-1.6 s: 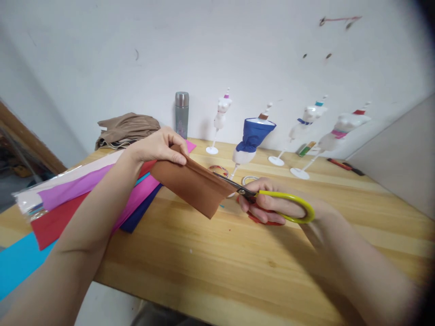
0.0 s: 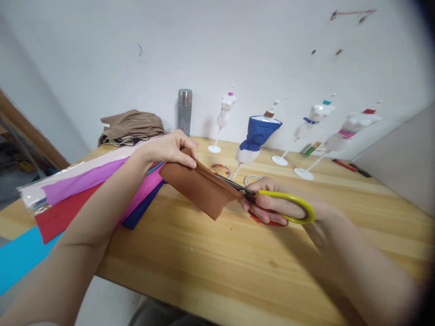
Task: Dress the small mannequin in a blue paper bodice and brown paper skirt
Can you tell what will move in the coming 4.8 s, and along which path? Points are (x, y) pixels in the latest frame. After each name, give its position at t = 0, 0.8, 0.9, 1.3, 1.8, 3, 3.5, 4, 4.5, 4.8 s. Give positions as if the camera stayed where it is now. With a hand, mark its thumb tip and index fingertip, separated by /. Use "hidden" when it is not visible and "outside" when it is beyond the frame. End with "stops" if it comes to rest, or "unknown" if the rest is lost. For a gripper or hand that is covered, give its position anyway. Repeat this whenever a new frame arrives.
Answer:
left hand: (196, 169)/(195, 165) (199, 170)/(199, 166) (199, 170)/(200, 166) (201, 172)/(201, 168) (201, 171)/(200, 167) (204, 173)/(201, 170) (204, 174)/(203, 171) (203, 175)/(203, 171) (205, 176)/(204, 172) (206, 178)/(206, 174)
right hand: (254, 200)/(247, 214) (251, 199)/(257, 215) (251, 200)/(260, 216) (252, 203)/(256, 214) (251, 199)/(251, 213) (249, 201)/(259, 211) (246, 200)/(262, 214) (246, 200)/(252, 213) (248, 206)/(255, 212) (246, 203)/(257, 214)

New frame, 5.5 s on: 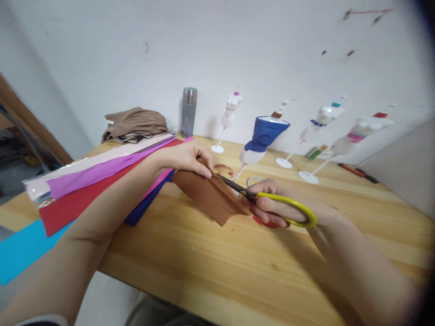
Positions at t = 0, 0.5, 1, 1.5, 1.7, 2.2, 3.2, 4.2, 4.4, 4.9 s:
brown paper sheet: (210, 194) (209, 193) (193, 156) (193, 143) (190, 126) (179, 165) (203, 166) (195, 154) (198, 154) (202, 145)
scissors with yellow and red handles: (260, 199) (259, 199) (258, 192) (229, 208) (228, 207) (241, 194) (228, 157) (230, 166) (231, 167) (244, 163)
left hand: (209, 180)/(210, 175) (210, 179)/(210, 175) (188, 141)/(183, 140) (185, 129)/(179, 131) (181, 116)/(174, 126) (171, 149)/(165, 151) (195, 161)/(170, 172) (195, 132)/(195, 129) (194, 134)/(195, 129) (204, 115)/(207, 118)
right hand: (248, 204)/(264, 220) (253, 204)/(263, 219) (250, 193)/(241, 199) (216, 218)/(232, 218) (213, 215)/(227, 216) (225, 195)/(220, 180) (211, 160)/(218, 156) (213, 165)/(218, 170) (223, 158)/(223, 175) (235, 153)/(226, 171)

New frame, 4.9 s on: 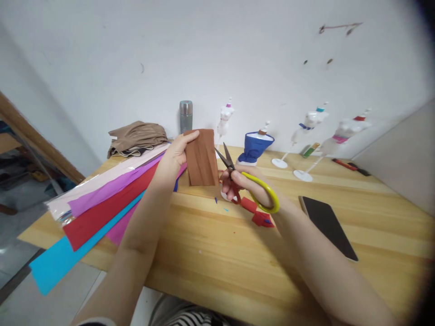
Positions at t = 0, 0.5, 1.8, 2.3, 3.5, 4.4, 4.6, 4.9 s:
brown paper sheet: (201, 158) (200, 158) (201, 157) (200, 156) (210, 158) (208, 151) stops
scissors with yellow and red handles: (238, 177) (245, 183) (243, 188) (238, 190) (247, 179) (242, 176) stops
left hand: (201, 133)/(204, 134) (195, 133)/(197, 134) (194, 131)/(195, 132) (193, 132)/(192, 132) (209, 142)/(209, 136) (208, 141)/(208, 134) (208, 140)/(207, 133) (207, 140)/(204, 129)
right hand: (229, 171)/(224, 183) (241, 173)/(229, 191) (236, 177)/(229, 194) (229, 184)/(227, 200) (245, 169)/(232, 184) (241, 164)/(231, 181) (239, 165)/(230, 180) (232, 167)/(231, 180)

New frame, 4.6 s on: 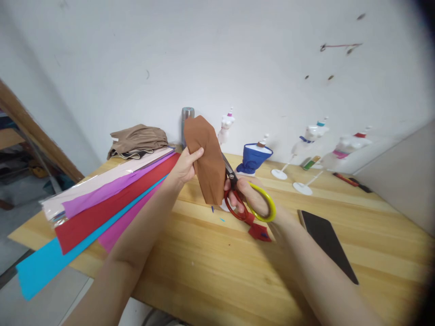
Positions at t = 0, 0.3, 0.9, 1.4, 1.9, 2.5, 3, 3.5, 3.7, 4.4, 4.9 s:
left hand: (206, 149)/(207, 141) (205, 149)/(204, 137) (209, 151)/(209, 143) (210, 152)/(209, 141) (210, 151)/(208, 143) (213, 154)/(212, 143) (213, 154)/(212, 142) (213, 154)/(211, 140) (213, 154)/(211, 140) (213, 153)/(210, 140) (215, 157)/(215, 149)

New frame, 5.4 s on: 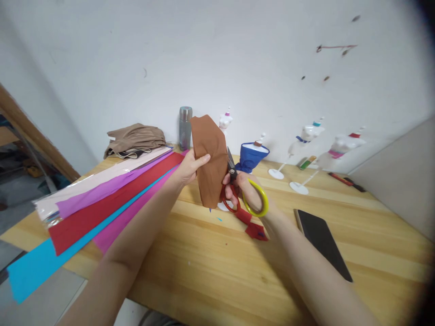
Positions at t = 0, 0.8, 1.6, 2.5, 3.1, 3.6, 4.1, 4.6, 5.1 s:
brown paper sheet: (211, 160) (210, 160) (212, 162) (212, 162) (205, 172) (202, 167) (199, 162) (190, 172) (191, 176)
left hand: (213, 156)/(213, 148) (213, 156)/(212, 146) (215, 158)/(215, 149) (214, 158)/(213, 149) (204, 146)/(208, 147) (193, 139)/(201, 140) (185, 135)/(193, 136) (195, 145)/(198, 146) (197, 148)/(201, 153)
right hand: (236, 172)/(226, 184) (237, 172)/(225, 183) (236, 171)/(225, 183) (232, 172)/(226, 184) (231, 176)/(222, 186) (227, 179)/(226, 187) (220, 183)/(226, 187) (225, 183)/(222, 191) (222, 184)/(220, 193)

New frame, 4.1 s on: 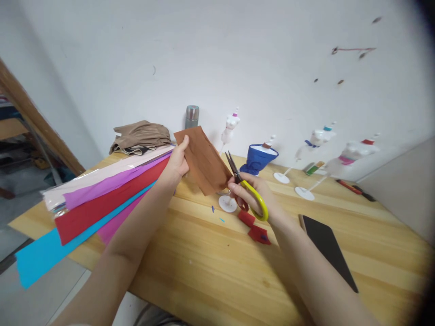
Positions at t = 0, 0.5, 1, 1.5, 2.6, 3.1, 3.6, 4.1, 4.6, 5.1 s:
brown paper sheet: (204, 161) (195, 170) (196, 174) (194, 174) (195, 176) (204, 160) (208, 157) (210, 158) (213, 158) (209, 157)
left hand: (192, 134)/(199, 135) (202, 144)/(205, 145) (204, 147)/(207, 152) (202, 148)/(205, 153) (203, 150)/(205, 153) (204, 150)/(208, 144) (208, 152)/(213, 148) (211, 154)/(215, 149) (215, 155)/(218, 151) (208, 152)/(213, 145)
right hand: (226, 184)/(231, 188) (231, 184)/(227, 191) (228, 184)/(224, 193) (229, 185)/(224, 194) (234, 189)/(227, 196) (237, 181)/(226, 190) (239, 178)/(227, 188) (242, 177)/(227, 186) (242, 175)/(227, 183) (240, 179)/(225, 186)

